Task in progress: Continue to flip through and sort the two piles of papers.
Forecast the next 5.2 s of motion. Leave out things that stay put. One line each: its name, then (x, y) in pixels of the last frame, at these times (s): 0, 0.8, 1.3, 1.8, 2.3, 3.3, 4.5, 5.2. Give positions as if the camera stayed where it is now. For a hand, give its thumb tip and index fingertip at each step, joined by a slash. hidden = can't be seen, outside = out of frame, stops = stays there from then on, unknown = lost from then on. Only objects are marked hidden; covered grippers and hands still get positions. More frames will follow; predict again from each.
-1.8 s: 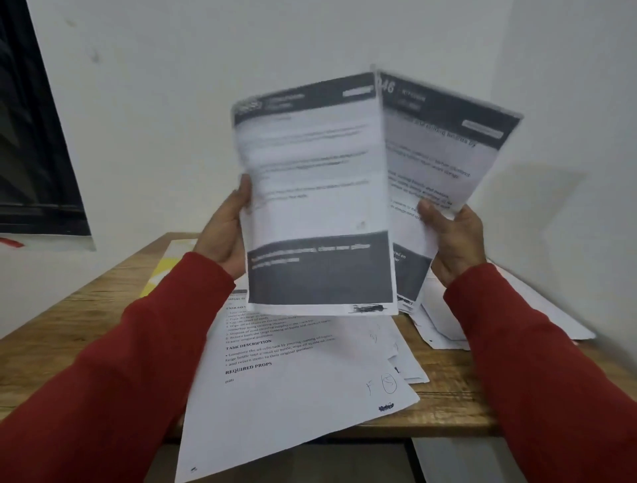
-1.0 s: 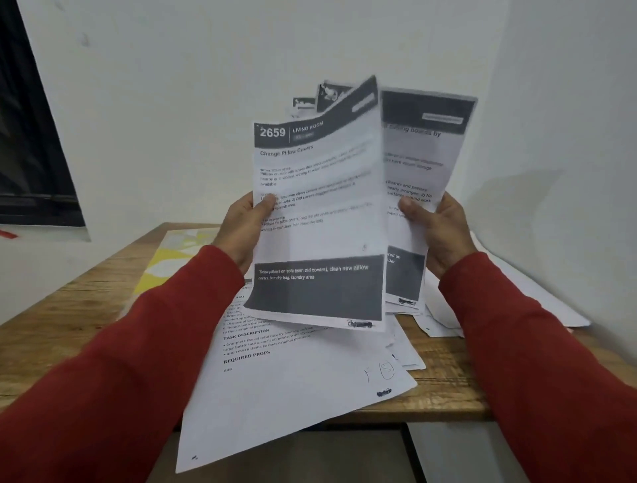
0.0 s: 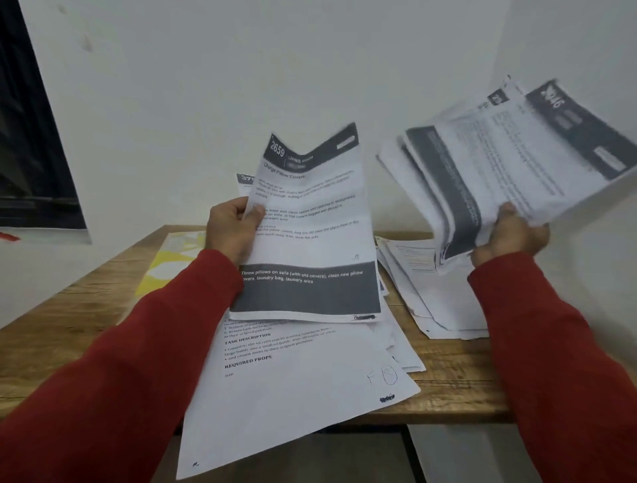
stack of papers with wide gray bands: (314, 229) (334, 224) (358, 145) (424, 154) (381, 291) (376, 296) (407, 262) (182, 327)
stack of white printed task sheets: (294, 368) (294, 368) (294, 368) (294, 368) (274, 329) (289, 322) (192, 215) (111, 203)
yellow patterned folder: (174, 259) (174, 259) (174, 259) (174, 259) (174, 259) (174, 259) (233, 299) (212, 269)
left hand: (264, 208)/(268, 202) (301, 204)/(285, 181) (289, 97)/(258, 73) (269, 158)/(262, 176) (257, 302)/(222, 295) (292, 279)/(268, 253) (150, 212)/(127, 180) (96, 198)/(106, 174)
right hand: (496, 210)/(516, 203) (364, 218)/(386, 206) (390, 176)/(388, 144) (448, 185)/(457, 158) (415, 297)/(417, 278) (413, 299)/(412, 281) (433, 278)/(441, 263) (287, 270)/(302, 261)

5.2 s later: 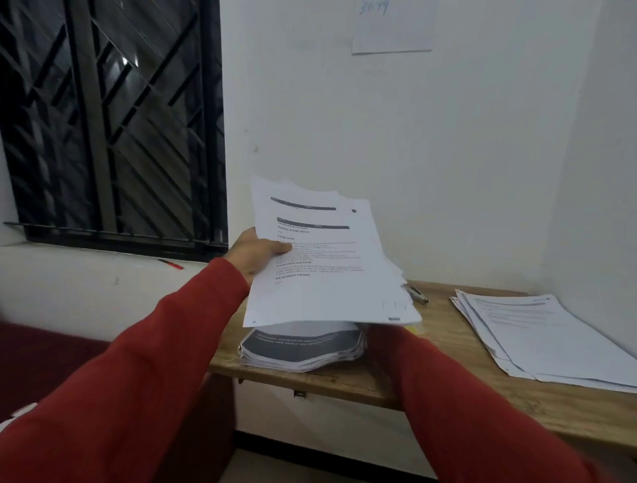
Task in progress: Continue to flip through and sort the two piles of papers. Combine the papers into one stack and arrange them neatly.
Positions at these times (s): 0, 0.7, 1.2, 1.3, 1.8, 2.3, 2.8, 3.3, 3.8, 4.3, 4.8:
stack of papers with wide gray bands: (302, 344) (283, 316) stops
stack of white printed task sheets: (320, 259) (435, 226) (460, 278) (461, 263) (446, 268) (419, 271) (424, 268) (418, 268) (418, 269) (414, 276) (426, 272)
yellow patterned folder: (331, 300) (315, 281) stops
left hand: (290, 252)/(293, 238) (393, 228)/(374, 214) (425, 266)/(400, 249) (424, 252)/(396, 237) (411, 273)/(394, 260) (389, 275)/(382, 265) (390, 273)/(385, 262) (382, 267)/(385, 263) (379, 265)/(384, 262) (380, 270)/(381, 269) (379, 265)/(383, 268)
right hand: (384, 308)/(394, 303) (473, 242)/(486, 224) (486, 284)/(492, 263) (483, 271)/(493, 251) (474, 288)/(472, 270) (451, 280)/(449, 273) (460, 276)/(469, 275) (586, 288)/(572, 285) (542, 271)/(540, 281) (466, 283)/(463, 280) (472, 281)/(468, 278)

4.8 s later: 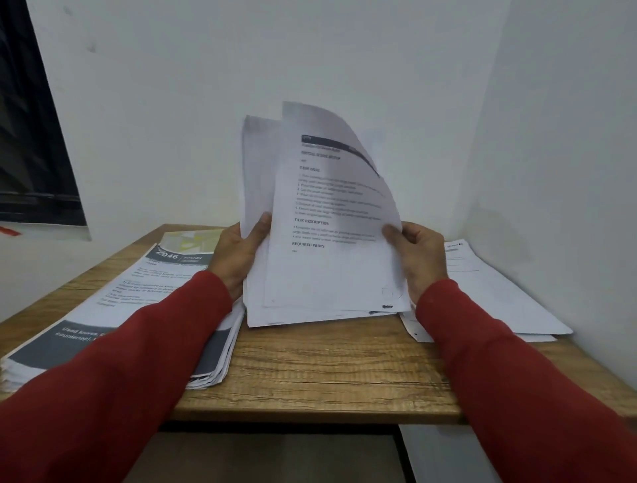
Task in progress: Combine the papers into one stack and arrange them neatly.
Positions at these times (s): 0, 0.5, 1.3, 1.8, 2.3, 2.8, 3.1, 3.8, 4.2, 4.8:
stack of white printed task sheets: (323, 221) (309, 221) (315, 216) (317, 223) (292, 228) (309, 221) (310, 225) (297, 212) (308, 214) (311, 227)
left hand: (268, 216)/(277, 220) (265, 216)/(272, 215) (265, 215)/(278, 215) (268, 218)/(279, 218) (251, 219)/(255, 219) (261, 218)/(276, 216) (262, 218)/(277, 215) (251, 211)/(274, 208) (256, 215)/(277, 214) (263, 219)/(277, 221)
right hand: (384, 230)/(380, 227) (468, 227)/(474, 239) (388, 221)/(383, 216) (396, 223)/(392, 220) (458, 221)/(480, 240) (406, 225)/(402, 226) (367, 233)/(367, 227) (465, 221)/(463, 229) (393, 222)/(389, 214) (360, 233)/(365, 224)

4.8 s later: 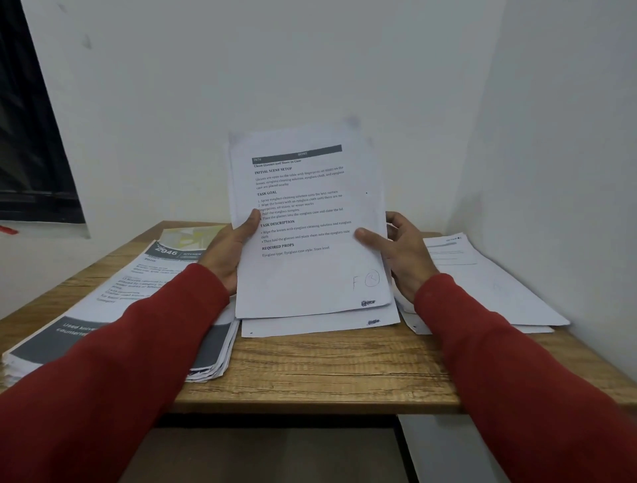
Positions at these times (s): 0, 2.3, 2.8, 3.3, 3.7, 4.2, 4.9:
stack of white printed task sheets: (311, 221) (309, 230) (308, 251) (309, 248) (308, 257) (308, 245) (308, 229)
left hand: (262, 214)/(276, 216) (264, 225)/(280, 227) (267, 232)/(280, 234) (269, 233)/(285, 237) (268, 243)/(281, 247) (271, 228)/(281, 235) (264, 216)/(277, 212)
right hand: (359, 226)/(364, 218) (360, 249)/(359, 256) (379, 222)/(369, 241) (385, 247)/(380, 236) (382, 258)/(378, 244) (360, 240)/(368, 244) (479, 224)/(475, 233)

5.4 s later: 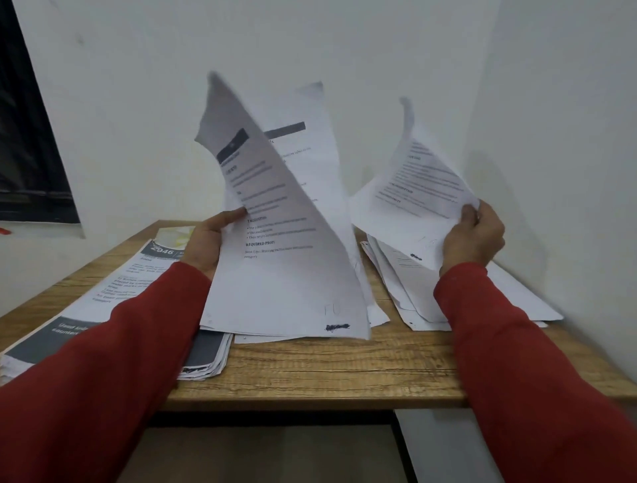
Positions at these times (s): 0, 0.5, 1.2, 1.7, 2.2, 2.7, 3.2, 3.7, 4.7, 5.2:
stack of white printed task sheets: (284, 229) (289, 230) (312, 237) (292, 234) (292, 230) (304, 253) (316, 237) (275, 199) (308, 217) (315, 235)
left hand: (248, 215)/(268, 216) (251, 217)/(273, 219) (268, 223)/(274, 226) (255, 220)/(271, 222) (259, 222)/(278, 223) (265, 231)/(273, 234) (263, 220)/(268, 223) (244, 199)/(257, 192) (258, 203)/(268, 200) (270, 213)/(276, 215)
right hand: (470, 211)/(458, 208) (378, 222)/(370, 222) (369, 225)/(374, 242) (487, 226)/(489, 237) (413, 212)/(407, 210) (358, 222)/(356, 224) (379, 218)/(373, 239) (470, 223)/(463, 219) (385, 206)/(370, 207) (367, 218)/(380, 216)

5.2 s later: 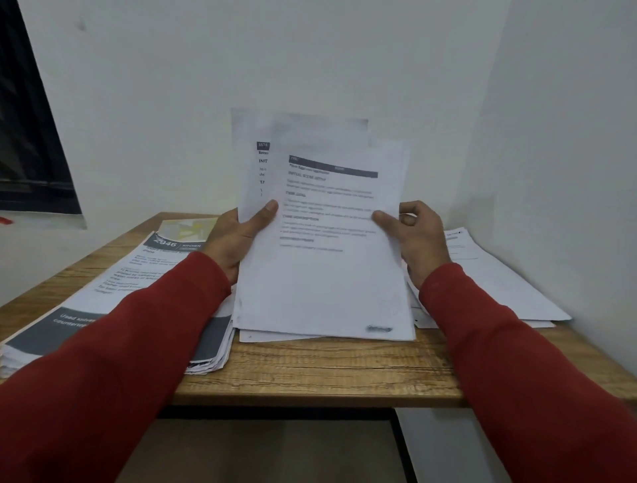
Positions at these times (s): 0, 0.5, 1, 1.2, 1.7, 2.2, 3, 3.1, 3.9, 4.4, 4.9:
stack of white printed task sheets: (320, 229) (299, 205) (311, 204) (320, 223) (329, 224) (308, 217) (318, 229) (327, 217) (353, 195) (350, 174) (346, 197)
left hand: (275, 206)/(281, 208) (264, 204)/(268, 196) (266, 200)/(273, 192) (274, 211)/(280, 208) (280, 213)/(286, 213) (267, 209)/(267, 185) (281, 204)/(243, 169) (287, 178)/(269, 166) (292, 191)/(274, 176) (301, 190)/(300, 180) (294, 212)/(303, 217)
right hand: (374, 213)/(387, 211) (498, 212)/(486, 211) (404, 202)/(392, 202) (396, 199)/(380, 206) (374, 215)/(388, 216) (482, 209)/(478, 224) (369, 209)/(370, 198) (378, 203)/(378, 190) (420, 177)/(414, 170) (398, 188)/(411, 182) (403, 212)/(391, 217)

